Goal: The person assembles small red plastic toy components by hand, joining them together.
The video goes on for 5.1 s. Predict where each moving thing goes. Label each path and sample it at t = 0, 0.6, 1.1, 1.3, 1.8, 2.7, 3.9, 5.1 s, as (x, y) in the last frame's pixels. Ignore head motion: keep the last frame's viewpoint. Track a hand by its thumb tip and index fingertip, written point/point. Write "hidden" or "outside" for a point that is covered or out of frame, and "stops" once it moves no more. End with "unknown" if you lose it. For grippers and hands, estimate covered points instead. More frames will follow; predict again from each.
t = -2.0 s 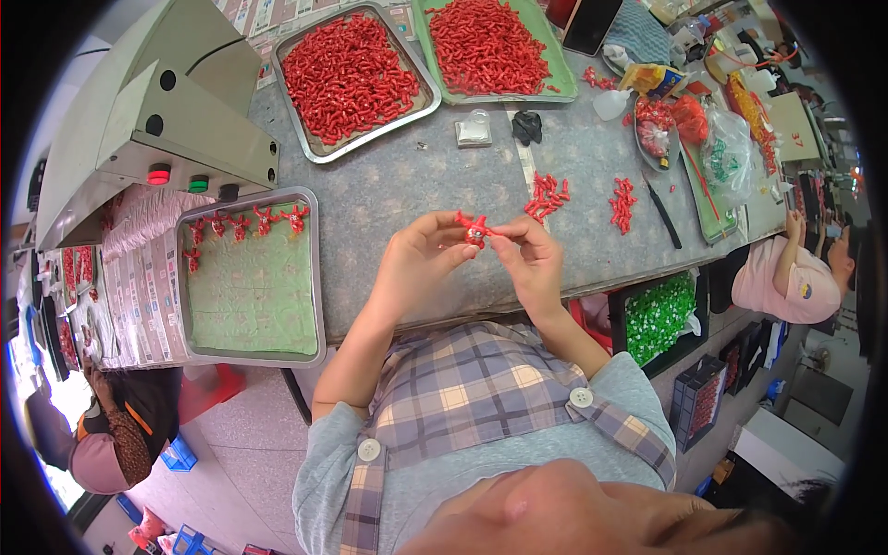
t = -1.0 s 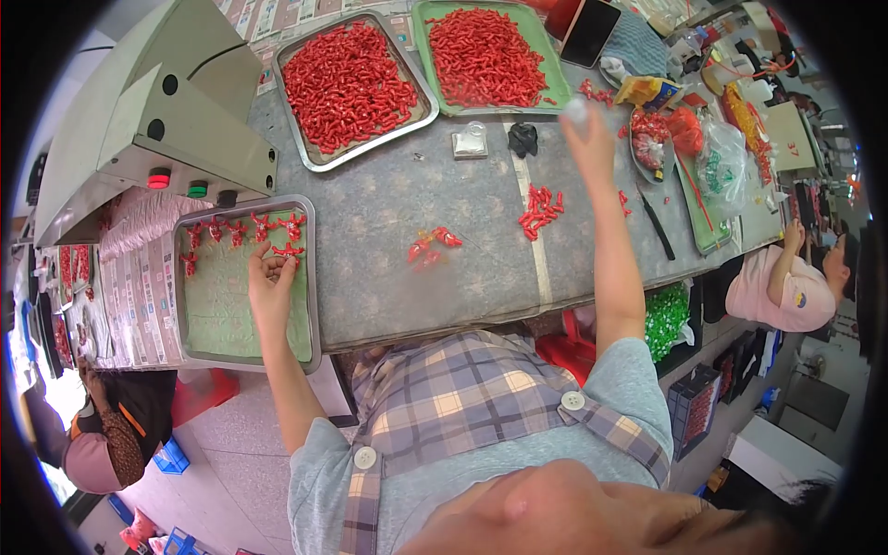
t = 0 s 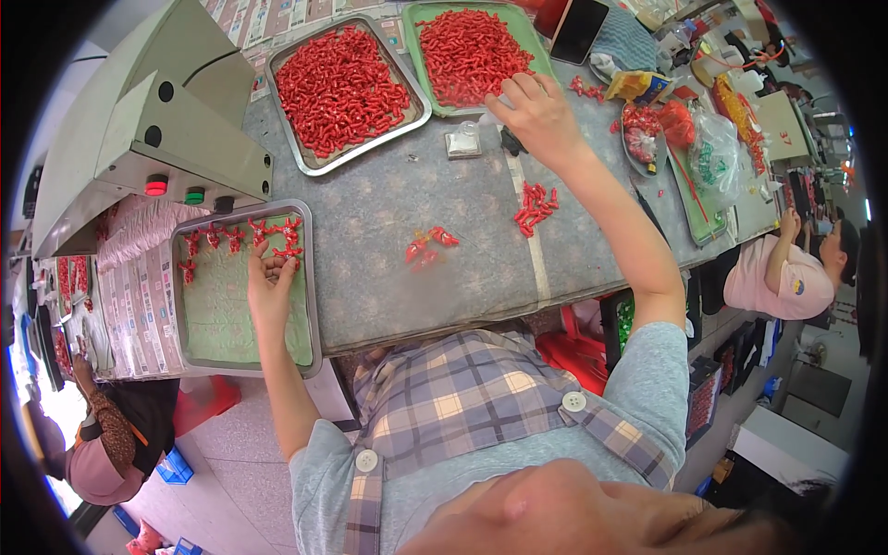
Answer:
small translucent glue bottle: (495, 115) (504, 122) (596, 115) stops
red toy figure: (443, 237) (443, 237) (444, 239) (445, 238) (449, 216) (445, 234) (424, 226) (446, 235)
small red toy limb: hidden hidden hidden hidden hidden (469, 244) hidden (458, 223)
left hand: (291, 259)/(268, 240) (270, 266)/(250, 250) (437, 241)/(438, 223) (444, 241)/(441, 230) (460, 221)/(451, 204) (458, 240)/(450, 233) (426, 225)/(428, 221) (440, 236)/(445, 221)
right hand: (510, 109)/(504, 101) (515, 128)/(504, 107) (583, 112)/(601, 106) (592, 128)/(619, 118) (551, 187)/(558, 186) (476, 247)/(474, 235) (472, 124)/(472, 120) (468, 228)/(465, 220)

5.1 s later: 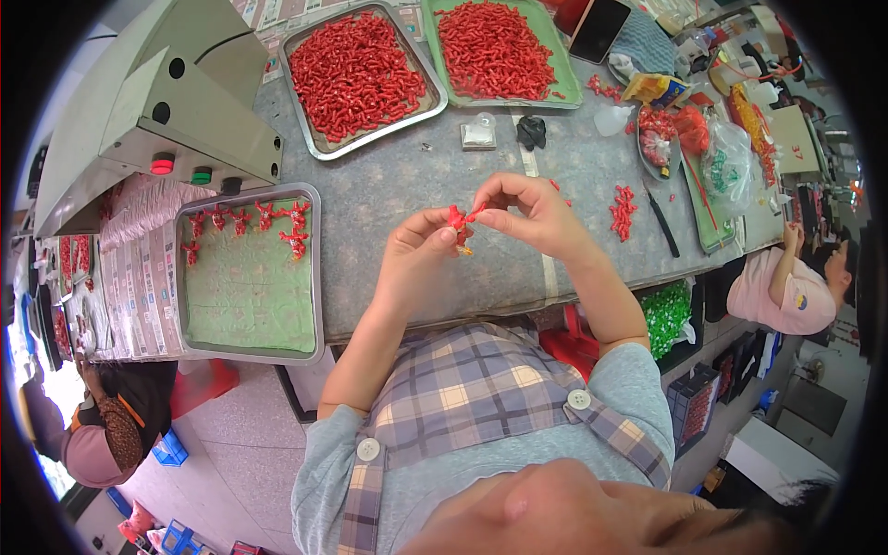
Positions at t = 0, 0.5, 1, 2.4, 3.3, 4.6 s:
red toy figure: (458, 226) (464, 235) (474, 247) (484, 272) (485, 274) (491, 279)
small red toy limb: (472, 215) (484, 233) (491, 243) (493, 256) (491, 253) hidden
left hand: (452, 227)/(458, 212) (464, 248)/(461, 224) (475, 259)/(472, 236) (481, 263)/(478, 263) (476, 256)/(482, 258) (481, 258)/(496, 263)
right hand: (482, 220)/(478, 212) (494, 236)/(491, 224) (501, 248)/(502, 236) (502, 261)/(506, 252) (497, 257)/(508, 252) (496, 258)/(504, 244)

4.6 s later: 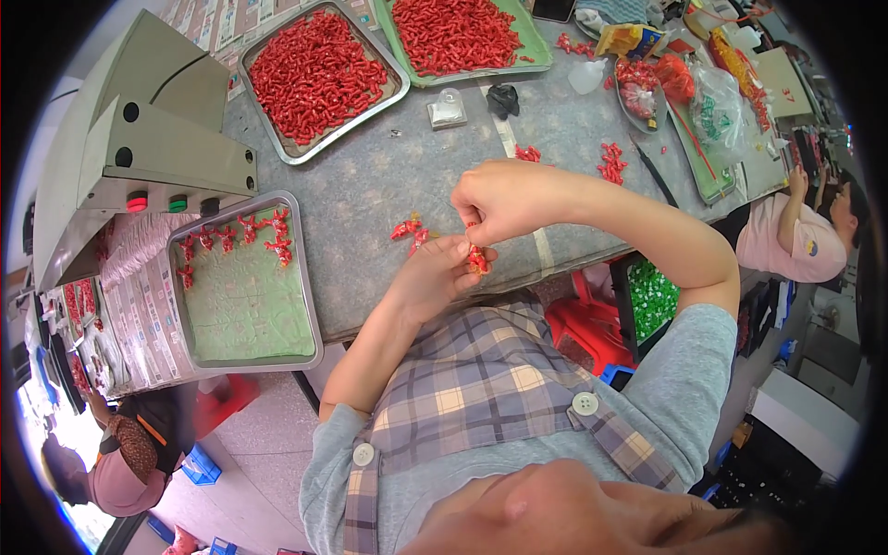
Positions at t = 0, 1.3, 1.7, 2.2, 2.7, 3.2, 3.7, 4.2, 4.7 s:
red toy figure: (477, 258) (470, 235) (465, 234) (471, 234) (469, 238) (468, 234) (434, 217) (438, 210) (427, 202)
small red toy limb: hidden hidden (470, 212) (480, 220) (480, 229) hidden hidden hidden hidden
small red toy limb: hidden hidden hidden hidden hidden hidden hidden (511, 154) (455, 199)
left hand: (464, 238)/(482, 240) (479, 246)/(481, 221) (457, 233)/(479, 209) (453, 231)/(478, 210) (452, 234)/(470, 210) (475, 251)/(480, 237) (441, 229)/(441, 217) (454, 222)/(453, 212) (447, 209)/(439, 198)
right hand: (477, 236)/(486, 220) (471, 229)/(483, 208) (479, 208)/(471, 209) (491, 214)/(486, 217) (488, 225)/(490, 223) (487, 234)/(491, 227) (606, 142)/(609, 141) (517, 164)/(510, 165) (464, 195)/(468, 186)

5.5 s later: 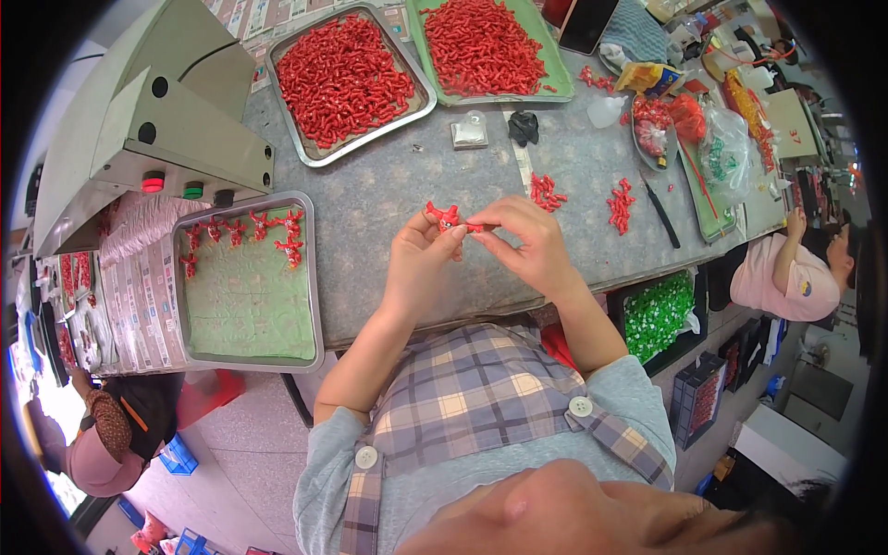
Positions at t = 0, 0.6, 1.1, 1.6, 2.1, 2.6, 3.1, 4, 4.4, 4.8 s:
red toy figure: (445, 218) (411, 211) (421, 210) (448, 224) (452, 232) (458, 243) (468, 251) (472, 259) (481, 244) (475, 247)
small red toy limb: (475, 228) (481, 116) (529, 132) (476, 221) (475, 236) (479, 248) (488, 253) (492, 267) (500, 251) (495, 257)
left hand: (462, 228)/(457, 217) (415, 215)/(427, 210) (421, 216)/(425, 206) (446, 232)/(447, 214) (455, 241)/(449, 224) (462, 255)/(457, 235) (471, 260)/(468, 245) (479, 270)/(474, 252) (467, 244)/(468, 225) (453, 236)/(464, 238)
right hand: (483, 231)/(481, 218) (490, 118)/(490, 112) (532, 137)/(533, 131) (477, 232)/(480, 215) (470, 244)/(474, 228) (478, 253)/(480, 241) (486, 261)/(489, 251) (488, 270)/(494, 258) (495, 256)/(501, 243) (489, 262)/(495, 247)

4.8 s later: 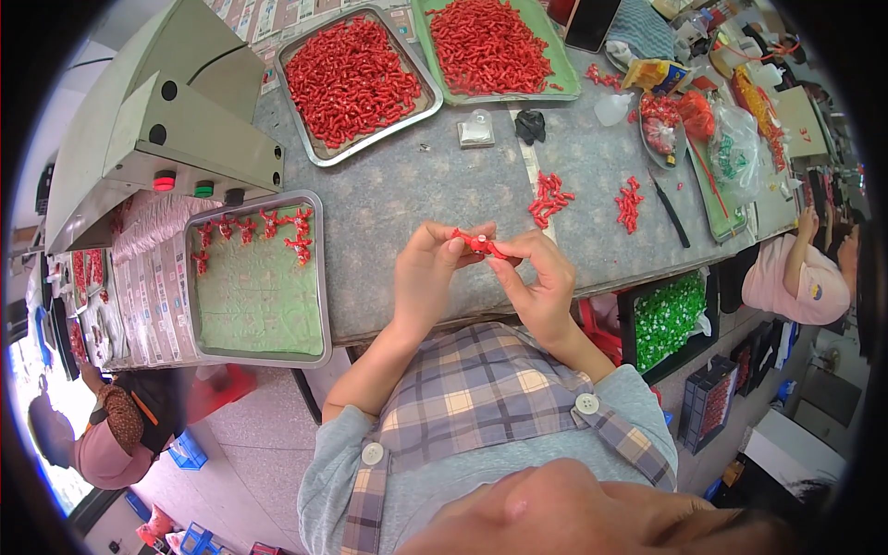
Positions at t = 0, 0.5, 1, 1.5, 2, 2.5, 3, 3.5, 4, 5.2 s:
red toy figure: (479, 244) (478, 246) (478, 244) (477, 270) (478, 246) (486, 236) (457, 233) (265, 257) (272, 254) (272, 254)
red toy figure: hidden hidden hidden hidden hidden hidden hidden (439, 257) hidden (460, 235)
small red toy limb: (498, 254) (497, 253) (496, 251) (491, 281) (494, 251) (500, 235) hidden hidden hidden hidden
left hand: (456, 233)/(468, 235) (457, 235)/(462, 238) (456, 234)/(463, 238) (452, 266)/(455, 262) (456, 236)/(463, 240) (470, 238)/(468, 224) (455, 242)/(452, 217) (268, 258)/(253, 248) (323, 249)/(314, 233) (477, 246)/(473, 229)
right hand: (493, 260)/(498, 244) (492, 259)/(496, 244) (492, 258)/(495, 245) (486, 282)/(495, 272) (490, 257)/(495, 248) (507, 240)/(503, 239) (483, 231)/(481, 232) (500, 206)/(497, 198) (439, 267)/(441, 253) (507, 207)/(505, 209)

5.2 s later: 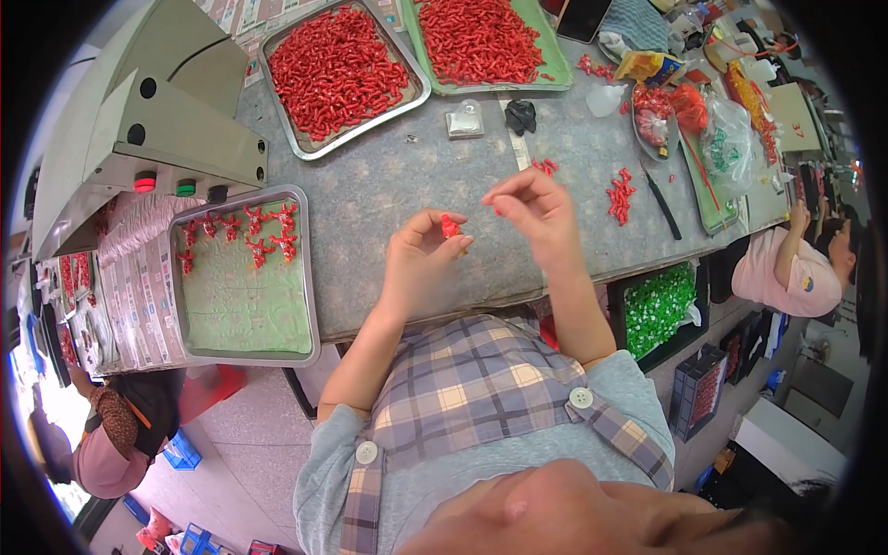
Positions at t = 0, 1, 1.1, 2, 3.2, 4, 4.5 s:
red toy figure: (450, 228) (450, 238) (451, 239) (409, 215) (466, 223) (452, 222) (431, 220)
small red toy limb: (497, 211) (474, 234) (471, 232) hidden (477, 216) (496, 138) hidden
left hand: (468, 239)/(463, 221) (463, 234)/(466, 240) (461, 230)/(464, 242) (419, 213)/(431, 202) (458, 223)/(459, 211) (448, 228)/(450, 215) (422, 223)/(426, 212)
right hand: (499, 200)/(496, 201) (481, 236)/(476, 220) (478, 234)/(475, 223) (516, 96)/(520, 91) (486, 210)/(483, 204) (505, 146)/(506, 140) (483, 96)/(485, 90)

